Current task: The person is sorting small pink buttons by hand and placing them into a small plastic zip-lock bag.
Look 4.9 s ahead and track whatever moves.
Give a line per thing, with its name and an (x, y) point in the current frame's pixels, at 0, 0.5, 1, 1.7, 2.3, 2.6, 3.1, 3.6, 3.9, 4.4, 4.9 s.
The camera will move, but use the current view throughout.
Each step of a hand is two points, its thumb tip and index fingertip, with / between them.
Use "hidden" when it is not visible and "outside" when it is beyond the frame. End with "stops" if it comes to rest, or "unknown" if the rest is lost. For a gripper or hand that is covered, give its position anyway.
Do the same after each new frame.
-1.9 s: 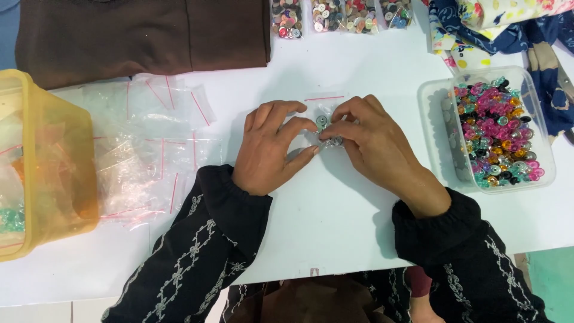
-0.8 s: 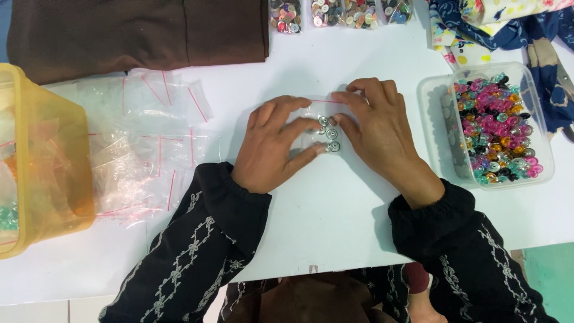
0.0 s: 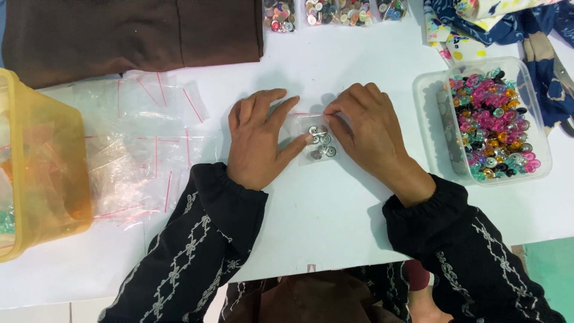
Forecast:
small zip-lock bag of silver buttons: (316, 136) (312, 140) (310, 147) (309, 148) (309, 137) (310, 138) (328, 106) (311, 102) (317, 102) (315, 98) (315, 96)
left hand: (309, 135)/(297, 101) (304, 123)/(303, 118) (308, 127)/(304, 124) (308, 126)/(305, 125) (298, 118)/(297, 116) (300, 118)/(297, 116) (317, 140)/(311, 109) (303, 130)/(301, 95) (305, 127)/(299, 90) (303, 129)/(310, 119) (308, 139)/(312, 116)
right hand: (328, 116)/(329, 114) (323, 120)/(323, 103) (314, 127)/(317, 122) (315, 126)/(318, 124) (323, 114)/(323, 114) (325, 113)/(326, 116) (355, 89)/(350, 95) (339, 105)/(339, 92) (318, 130)/(326, 100) (347, 107)/(331, 99) (340, 118)/(326, 111)

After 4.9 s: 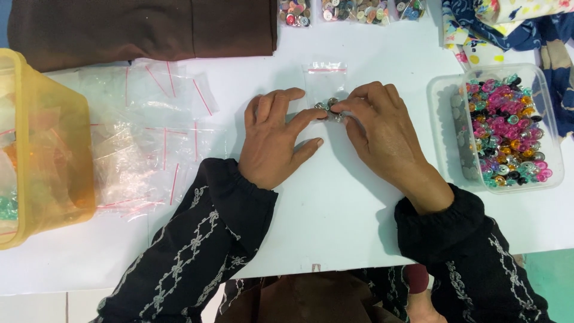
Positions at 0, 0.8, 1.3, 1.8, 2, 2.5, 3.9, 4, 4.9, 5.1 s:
small zip-lock bag of silver buttons: (326, 94) (327, 106) (326, 115) (326, 115) (325, 114) (324, 120) (304, 174) (292, 178) outside outside
left hand: (318, 138)/(322, 115) (314, 125)/(311, 125) (309, 119)/(308, 121) (313, 129)/(314, 113) (312, 128)/(315, 110) (317, 134)/(311, 106) (285, 168)/(283, 166) (273, 176)/(273, 173) outside outside
right hand: (351, 118)/(338, 110) (338, 120)/(335, 117) (343, 113)/(341, 116) (342, 120)/(337, 114) (348, 114)/(346, 94) (337, 112)/(341, 96) (319, 159)/(317, 155) (310, 163)/(308, 159) outside outside

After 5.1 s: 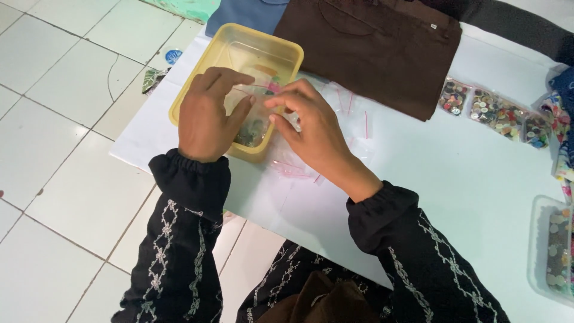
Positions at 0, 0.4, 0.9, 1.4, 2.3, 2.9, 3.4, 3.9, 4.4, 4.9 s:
small zip-lock bag of silver buttons: (255, 108) (264, 121) hidden hidden hidden hidden hidden hidden hidden hidden
left hand: (249, 97)/(252, 81) (264, 106)/(269, 100) (344, 106)/(346, 97) outside outside outside outside outside outside outside
right hand: (274, 113)/(266, 106) (281, 121)/(276, 115) (405, 198)/(407, 175) outside outside outside outside outside outside outside

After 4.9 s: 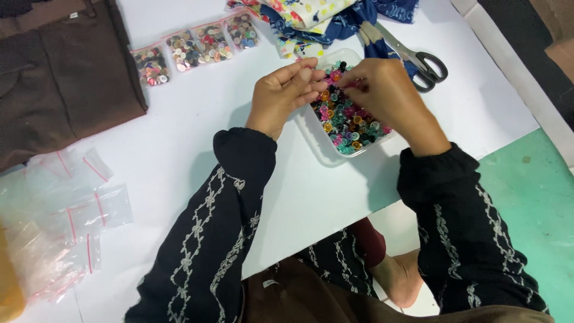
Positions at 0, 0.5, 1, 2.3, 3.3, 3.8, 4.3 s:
bunch of small pink buttons: (317, 81) (220, 133) (209, 156) (211, 159) (197, 159) stops
left hand: (308, 73)/(316, 62) (212, 139)/(215, 126) (199, 174)/(186, 144) (224, 169)/(207, 133) (352, 125)/(351, 120) (332, 110)/(332, 113) (187, 162)/(171, 137)
right hand: (345, 89)/(338, 85) (257, 135)/(245, 129) (193, 168)/(172, 161) (231, 160)/(228, 153) (375, 111)/(357, 110) (367, 104)/(349, 96) (249, 157)/(234, 147)

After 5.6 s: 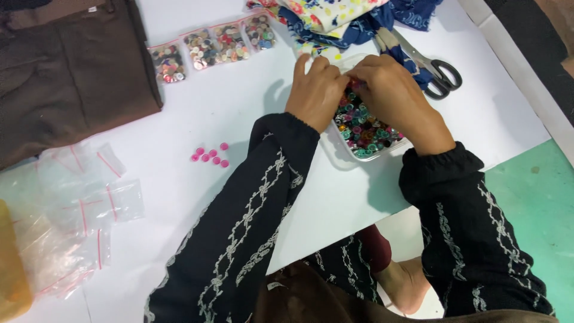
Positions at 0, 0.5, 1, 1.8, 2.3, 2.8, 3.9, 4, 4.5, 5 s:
small pink button: hidden hidden (345, 90) (343, 88) (332, 88) (284, 117) (180, 154) stops
few small pink buttons: hidden hidden hidden hidden (341, 101) (311, 106) (219, 144) (223, 141) hidden hidden
left hand: (332, 85)/(339, 90) (338, 93)/(339, 95) (344, 95)/(358, 71) (337, 94)/(351, 68) (325, 94)/(339, 68) (288, 123)/(289, 99) (203, 170)/(190, 136) stops
right hand: (357, 86)/(348, 77) (357, 85)/(352, 85) (370, 86)/(364, 81) (352, 93)/(345, 85) (343, 108)/(338, 99) (309, 112)/(307, 103) (216, 150)/(211, 145) (220, 147)/(214, 141) (215, 149)/(206, 140) (212, 156)/(208, 152)

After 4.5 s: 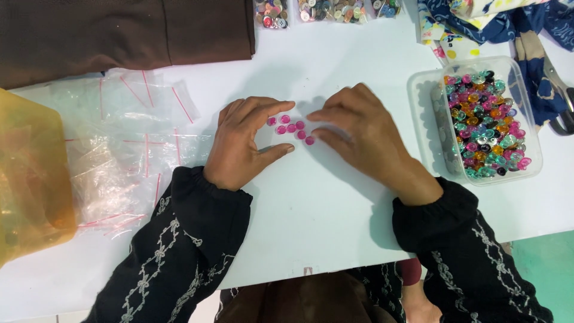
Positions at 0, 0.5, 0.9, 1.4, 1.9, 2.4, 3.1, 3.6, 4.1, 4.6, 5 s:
bunch of small pink buttons: (293, 127) (291, 126) (292, 124) (283, 126) (309, 120) (311, 121) (311, 123) (309, 122) (311, 122) (305, 121) (304, 121)
left hand: (289, 147)/(292, 105) (289, 147)/(292, 106) (289, 146)/(291, 105) (288, 146)/(292, 105) (285, 138)/(285, 107) (306, 129)/(310, 103) (309, 137)/(311, 106) stops
right hand: (315, 128)/(311, 117) (305, 135)/(303, 129) (320, 119)/(319, 112) (292, 130)/(290, 128) (332, 133)/(327, 92) (327, 125)/(317, 107) (330, 124)/(319, 107) (326, 125)/(323, 115) (328, 120)/(323, 108) (317, 125)/(313, 115) (319, 127)/(315, 121)

